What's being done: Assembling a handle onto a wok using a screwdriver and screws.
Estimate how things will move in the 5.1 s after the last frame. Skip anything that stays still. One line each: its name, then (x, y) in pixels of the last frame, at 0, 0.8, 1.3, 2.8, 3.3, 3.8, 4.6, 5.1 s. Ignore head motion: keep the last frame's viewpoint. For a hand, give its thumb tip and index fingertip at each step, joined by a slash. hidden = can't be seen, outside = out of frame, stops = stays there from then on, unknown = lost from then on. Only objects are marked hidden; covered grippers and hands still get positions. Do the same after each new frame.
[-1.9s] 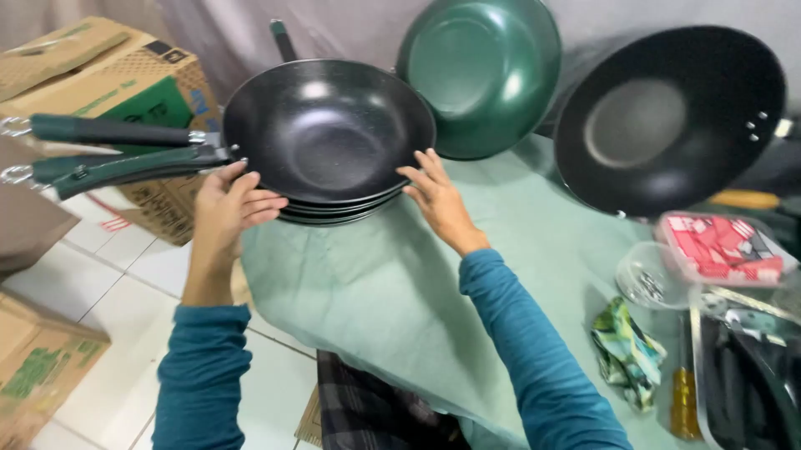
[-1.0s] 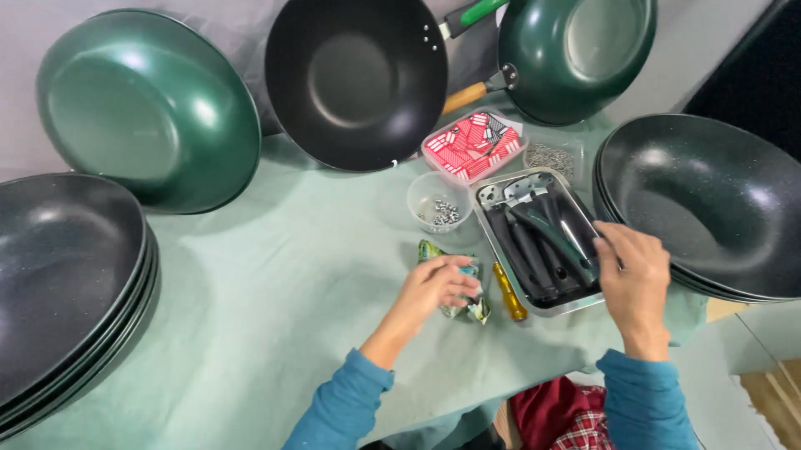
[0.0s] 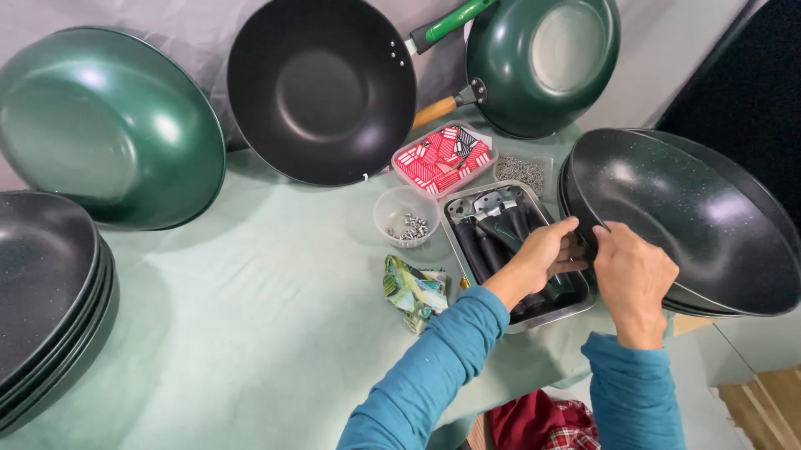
green wok with speckled black interior: (683, 222) (617, 184) (366, 219) (201, 330) (237, 241) (225, 271) (242, 303) (234, 286)
left hand: (576, 219)/(585, 233) (556, 198)/(512, 200) (320, 286)/(322, 275) (200, 356)/(196, 378) (113, 339)/(153, 328) (130, 340)/(180, 320) (178, 367)/(218, 344) (180, 344)/(223, 321)
right hand: (607, 230)/(608, 227) (551, 235)/(541, 234) (358, 327)/(349, 327) (250, 256)/(252, 217) (397, 215)/(385, 212) (366, 246)/(371, 218) (337, 262)/(337, 240) (278, 347)/(271, 301)

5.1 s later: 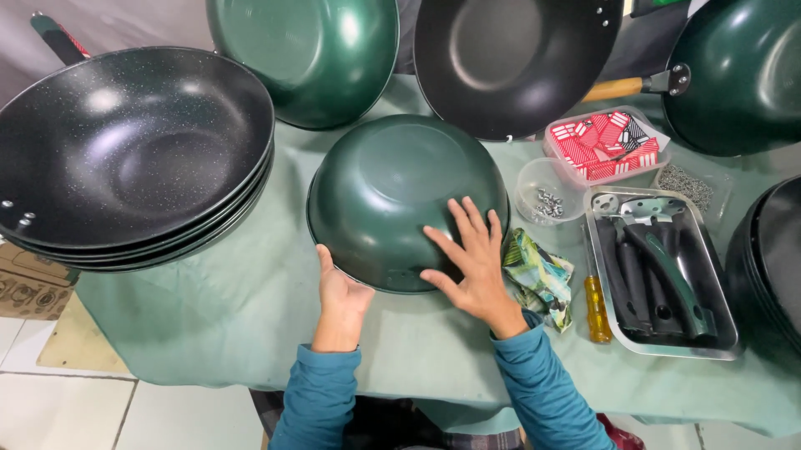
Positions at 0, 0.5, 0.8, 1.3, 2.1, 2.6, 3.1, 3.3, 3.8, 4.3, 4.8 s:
green wok with speckled black interior: (408, 204) (408, 197) (409, 199) (401, 199) (406, 196) (407, 195) (404, 194) (403, 194) (401, 186) stops
black and green handle with metal bracket: (670, 271) (670, 271) (670, 271) (670, 271) (670, 271) (658, 259) (535, 320) (486, 347) (442, 349) stops
left hand: (320, 239)/(352, 232) (322, 229)/(354, 219) (352, 247)/(388, 246) (393, 271)/(406, 263) (404, 268)/(414, 260) (407, 268)/(415, 269) (396, 266)/(426, 261) (400, 266)/(430, 268) (405, 245)/(435, 256) (413, 256)/(434, 249) (418, 255)/(432, 252)
right hand: (417, 275)/(425, 230) (421, 277)/(395, 247) (429, 279)/(395, 248) (438, 277)/(399, 247) (616, 252)/(624, 228) (669, 283)/(679, 253) (548, 331)/(533, 301) (498, 361)/(479, 339) (451, 362)/(428, 340) (441, 361)/(422, 338) (452, 361)/(431, 341)

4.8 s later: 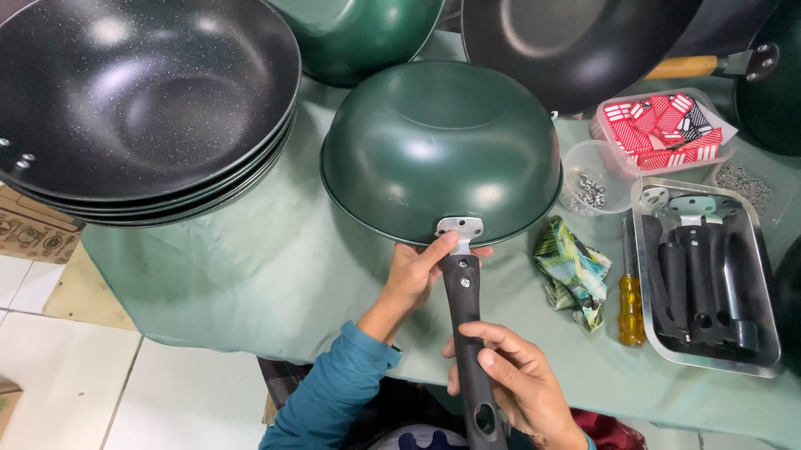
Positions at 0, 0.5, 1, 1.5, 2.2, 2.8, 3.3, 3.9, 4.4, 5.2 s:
black and green handle with metal bracket: (468, 333) (468, 330) (454, 324) (454, 325) (450, 326) (453, 325) (451, 328) stops
left hand: (455, 235)/(468, 233) (455, 233)/(466, 233) (447, 227)/(448, 262) (445, 229)/(455, 232) (447, 228)/(455, 256) (446, 228)/(461, 251) (442, 230)/(440, 261) (438, 239)/(437, 227) (440, 231)/(438, 219) (441, 228)/(438, 211)
right hand: (485, 354)/(462, 329) (487, 352)/(462, 325) (469, 346)/(442, 319) (471, 346)/(443, 321) (463, 346)/(439, 324) (468, 344)/(442, 321) (464, 345)/(438, 322) (608, 187)/(602, 176) (583, 176)/(587, 172) (499, 249)/(492, 239)

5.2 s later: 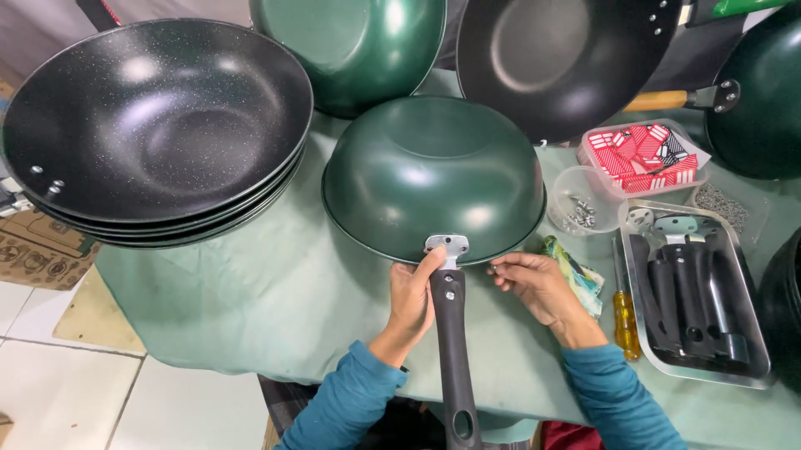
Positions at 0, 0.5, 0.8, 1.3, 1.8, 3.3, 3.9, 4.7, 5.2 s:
small silver nut: hidden hidden hidden hidden hidden hidden hidden (547, 173) (431, 242)
left hand: (446, 250)/(443, 235) (443, 247)/(440, 234) (444, 244)/(441, 231) (447, 240)/(443, 229) (446, 238)/(443, 230) (439, 259)/(439, 261) (439, 260)/(439, 260) stops
right hand: (500, 271)/(493, 261) (474, 245)/(472, 238) (474, 246)/(469, 240) (485, 272)/(479, 268) (494, 286)/(486, 284) (575, 210)/(566, 205) (564, 219)/(565, 212) (550, 180)/(552, 167) (449, 240)/(435, 242)

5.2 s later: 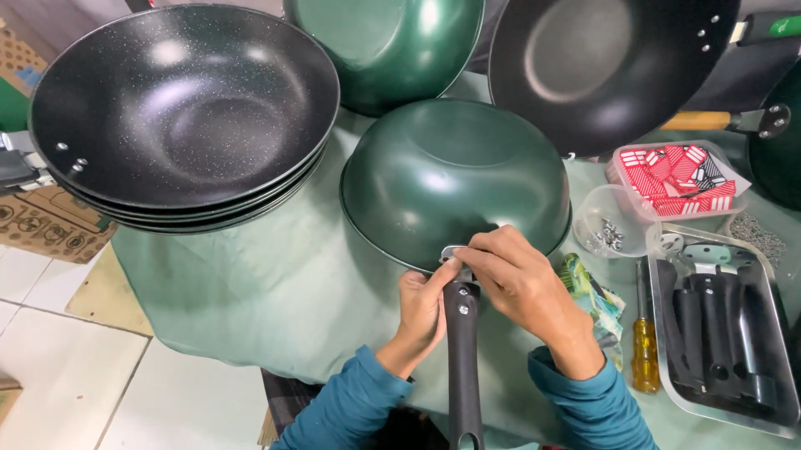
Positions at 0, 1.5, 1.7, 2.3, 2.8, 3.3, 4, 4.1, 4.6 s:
right hand: (472, 252)/(457, 255) (462, 254)/(462, 247) (462, 255)/(465, 248) (471, 254)/(461, 254) (479, 260)/(474, 263) (508, 252)/(470, 257) (509, 252)/(475, 269) (508, 251)/(471, 262) (475, 252)/(464, 257)

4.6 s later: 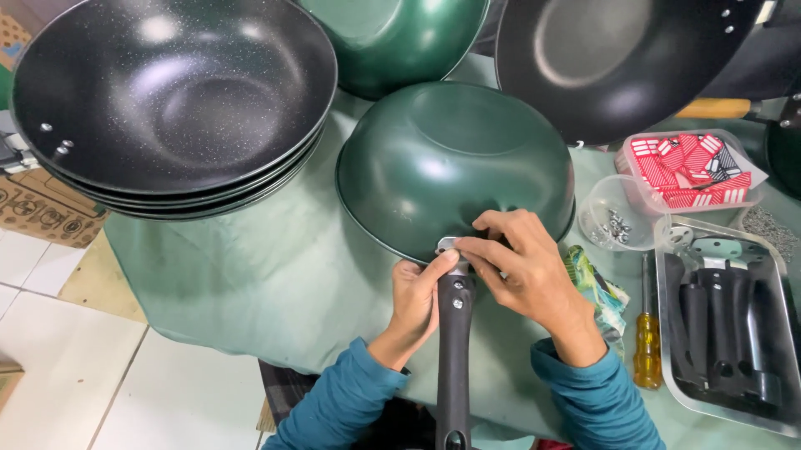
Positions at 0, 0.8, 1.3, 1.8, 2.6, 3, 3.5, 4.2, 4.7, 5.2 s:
green wok with speckled black interior: (454, 176) (464, 175) (466, 173) (461, 170) (463, 176) (464, 176) stops
black and green handle with metal bracket: (453, 350) (452, 344) (458, 346) (457, 344) (454, 354) (456, 352) (462, 355) (467, 361) (454, 354) (456, 349)
small silver nut: (456, 245) (460, 242) (464, 240) (462, 238) (462, 242) (463, 241) (467, 243) (472, 248) (464, 246) (466, 243)
small silver screw: hidden hidden hidden (615, 173) (474, 274) hidden hidden hidden hidden hidden
left hand: (453, 257)/(454, 254) (455, 261)/(453, 269) (459, 257)/(458, 263) (455, 247)/(457, 256) (464, 256)/(463, 250) (457, 251)/(455, 247) (464, 250)/(462, 250) (470, 256)/(469, 257) (456, 269)/(455, 272) (462, 261)/(458, 272)
right hand: (474, 242)/(461, 247) (623, 206)/(614, 202) (624, 215)/(621, 215) (620, 174)/(618, 169) (485, 268)/(485, 265) (465, 262)/(461, 256) (471, 255)/(462, 247) (514, 259)/(489, 262) (620, 287)/(629, 274) (602, 218)/(602, 213)

